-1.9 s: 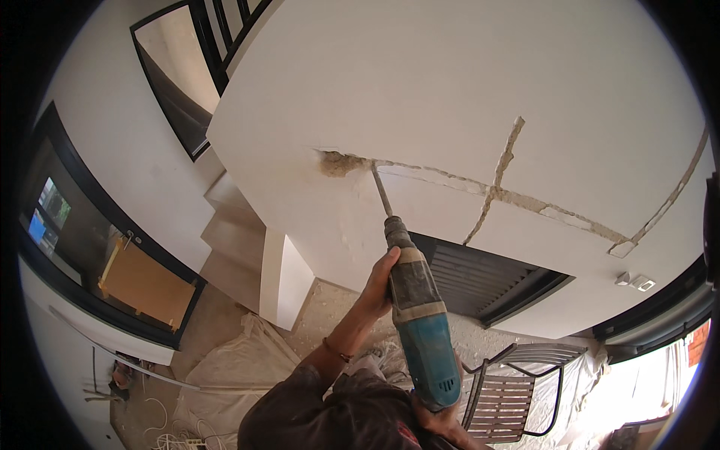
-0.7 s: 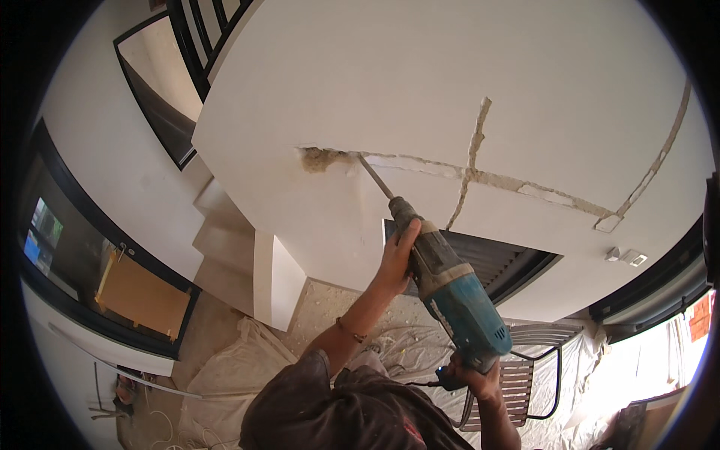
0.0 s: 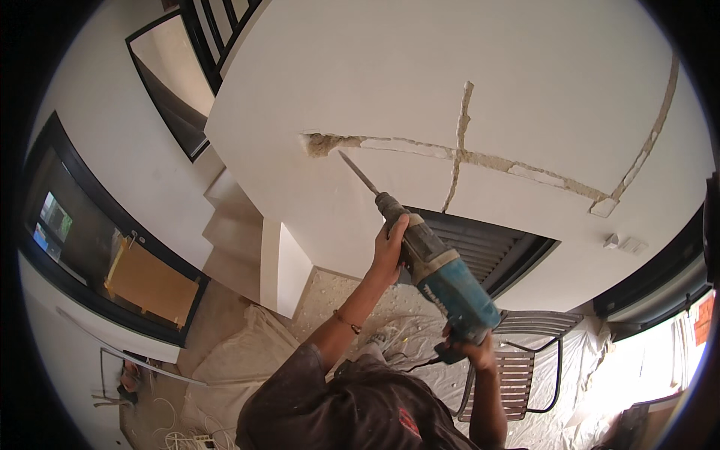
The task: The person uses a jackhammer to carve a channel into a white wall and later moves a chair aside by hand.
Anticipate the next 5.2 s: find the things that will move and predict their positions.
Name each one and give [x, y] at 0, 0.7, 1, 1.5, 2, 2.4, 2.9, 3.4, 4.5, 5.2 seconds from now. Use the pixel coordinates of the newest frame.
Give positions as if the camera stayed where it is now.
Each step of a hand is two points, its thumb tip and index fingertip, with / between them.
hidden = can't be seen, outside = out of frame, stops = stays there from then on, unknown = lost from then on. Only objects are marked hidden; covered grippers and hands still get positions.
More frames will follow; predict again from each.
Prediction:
teal and grey jackhammer with chisel bit: [434, 264] [425, 258] [394, 212] [412, 259] [414, 277] [420, 277] [417, 255] [441, 272] [443, 272] [446, 251]
left hand: [402, 214]/[409, 216] [413, 214]/[407, 212] [361, 181]/[371, 186] [383, 209]/[395, 213] [381, 225]/[395, 227] [398, 225]/[408, 224] [396, 204]/[402, 205] [412, 220]/[422, 223] [416, 220]/[425, 222] [413, 199]/[426, 204]
right hand: [453, 345]/[454, 316] [438, 329]/[438, 318] [423, 285]/[422, 267] [421, 342]/[422, 325] [423, 353]/[427, 340] [423, 356]/[426, 349] [425, 327]/[428, 321] [450, 352]/[455, 332] [450, 351]/[453, 335] [459, 338]/[463, 318]

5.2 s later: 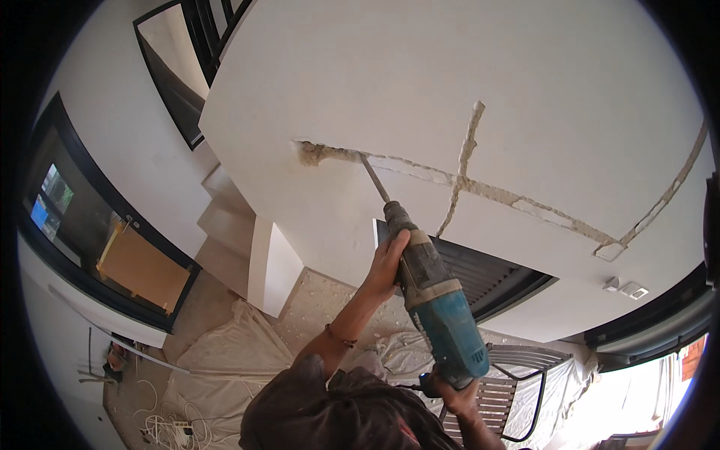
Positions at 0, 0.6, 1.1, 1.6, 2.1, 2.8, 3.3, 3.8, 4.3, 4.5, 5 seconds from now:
teal and grey jackhammer with chisel bit: [432, 290] [458, 260] [429, 315] [423, 307] [442, 293] [435, 282] [444, 315] [423, 314] [468, 310] [461, 326] [450, 308]
left hand: [402, 230]/[416, 235] [418, 213]/[425, 218] [410, 262]/[422, 264] [406, 249]/[415, 252] [421, 238]/[427, 243] [409, 225]/[422, 233] [419, 254]/[431, 261] [406, 256]/[421, 263] [451, 253]/[452, 259] [443, 264]/[449, 265] [424, 245]/[441, 253]
right hand: [434, 380]/[441, 359] [484, 339]/[489, 312] [426, 390]/[438, 372] [415, 392]/[422, 375] [451, 377]/[453, 356] [441, 369]/[446, 355] [442, 394]/[448, 377] [415, 400]/[448, 365] [474, 385]/[477, 368] [457, 402]/[463, 385] [448, 395]/[453, 386]

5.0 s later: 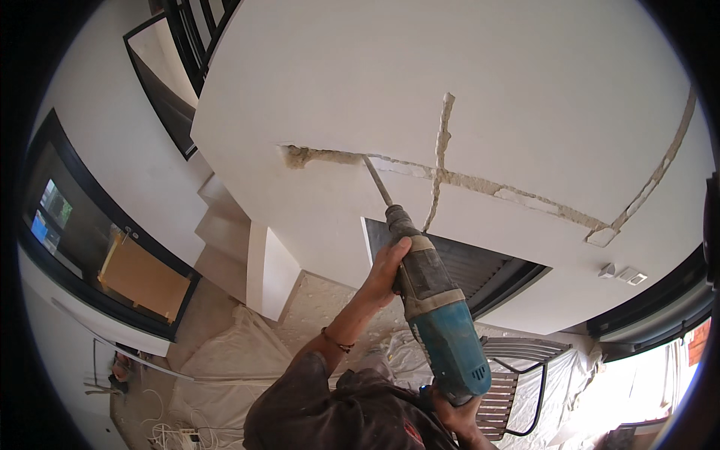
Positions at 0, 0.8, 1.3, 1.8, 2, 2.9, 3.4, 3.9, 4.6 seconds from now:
teal and grey jackhammer with chisel bit: [433, 300] [437, 324] [432, 313] [465, 296] [470, 284] [444, 306] [449, 319] [439, 306] [436, 320]
left hand: [402, 238]/[421, 246] [412, 270]/[423, 272] [410, 255]/[425, 265] [439, 238]/[445, 243] [448, 233]/[451, 241] [426, 250]/[433, 254] [432, 261]/[440, 264] [420, 248]/[431, 253] [422, 260]/[434, 265]
right hand: [437, 389]/[442, 380] [440, 399]/[446, 382] [428, 397]/[444, 378] [471, 376]/[475, 362] [487, 363]/[487, 342] [441, 384]/[447, 372] [446, 400]/[451, 387] [435, 391]/[438, 384] [432, 400]/[437, 395]

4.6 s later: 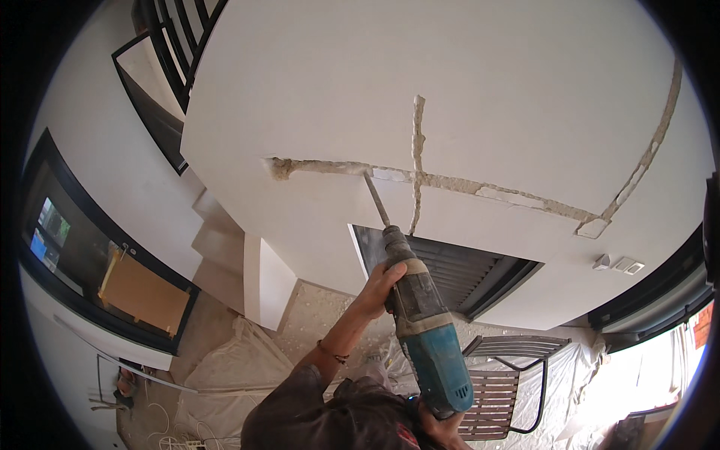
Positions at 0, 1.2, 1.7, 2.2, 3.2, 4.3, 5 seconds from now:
teal and grey jackhammer with chisel bit: [423, 321] [436, 316] [441, 329] [446, 315] [402, 304] [400, 327] [379, 322]
left hand: [404, 262]/[418, 266] [417, 257]/[428, 261] [424, 275]/[434, 280] [430, 261]/[437, 264] [376, 246]/[392, 251] [378, 277]/[384, 274] [365, 276]/[369, 267]
right hand: [425, 401]/[430, 395] [434, 401]/[436, 393] [437, 408]/[441, 399] [446, 394]/[448, 387] [409, 387]/[417, 374] [407, 394]/[406, 383] [376, 385]/[372, 379]

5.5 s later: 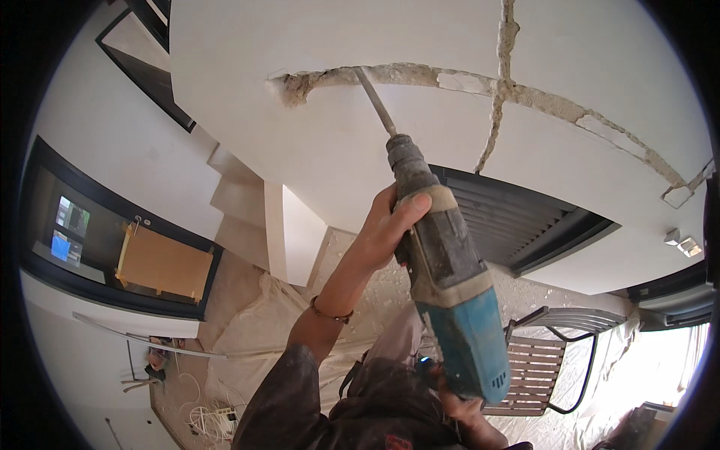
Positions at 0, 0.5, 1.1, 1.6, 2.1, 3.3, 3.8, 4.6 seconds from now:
teal and grey jackhammer with chisel bit: [449, 279] [477, 294] [463, 290] [516, 309] [522, 252] [471, 282] [482, 232] [455, 229]
left hand: [428, 199]/[439, 200] [454, 203]/[460, 210] [424, 209]/[432, 208] [495, 223]/[496, 221] [480, 167]/[490, 176] [429, 194]/[444, 195] [436, 146]/[447, 160] [413, 148]/[428, 159]
right hand: [441, 381]/[438, 375] [465, 393]/[461, 383] [471, 393]/[469, 377] [504, 410]/[508, 392] [525, 367]/[530, 352] [476, 392]/[479, 371] [498, 345]/[501, 328] [466, 344]/[472, 326]

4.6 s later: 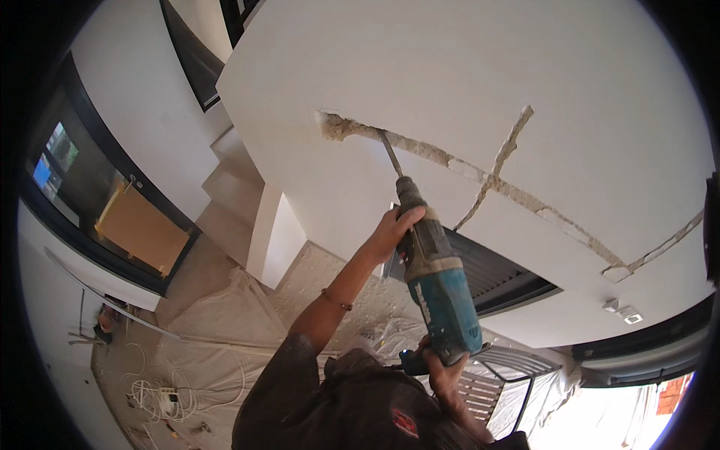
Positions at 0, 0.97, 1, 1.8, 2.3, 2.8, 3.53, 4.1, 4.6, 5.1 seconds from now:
teal and grey jackhammer with chisel bit: [433, 268] [416, 294] [415, 296] [470, 310] [478, 255] [499, 299] [543, 265] [473, 257] [449, 280] [427, 311]
left hand: [419, 210]/[424, 216] [403, 232]/[423, 241] [402, 231]/[423, 241] [459, 250]/[462, 252] [448, 204]/[456, 210] [477, 246]/[478, 248] [520, 215]/[517, 219] [449, 206]/[448, 208] [419, 227]/[427, 223] [400, 254]/[405, 241]
right hand: [428, 347]/[433, 335] [397, 390]/[438, 350] [396, 390]/[437, 352] [458, 393]/[464, 379] [490, 341]/[492, 333] [501, 381]/[506, 357] [563, 341]/[566, 312] [486, 333]/[487, 309] [448, 360]/[459, 337] [420, 384]/[428, 374]

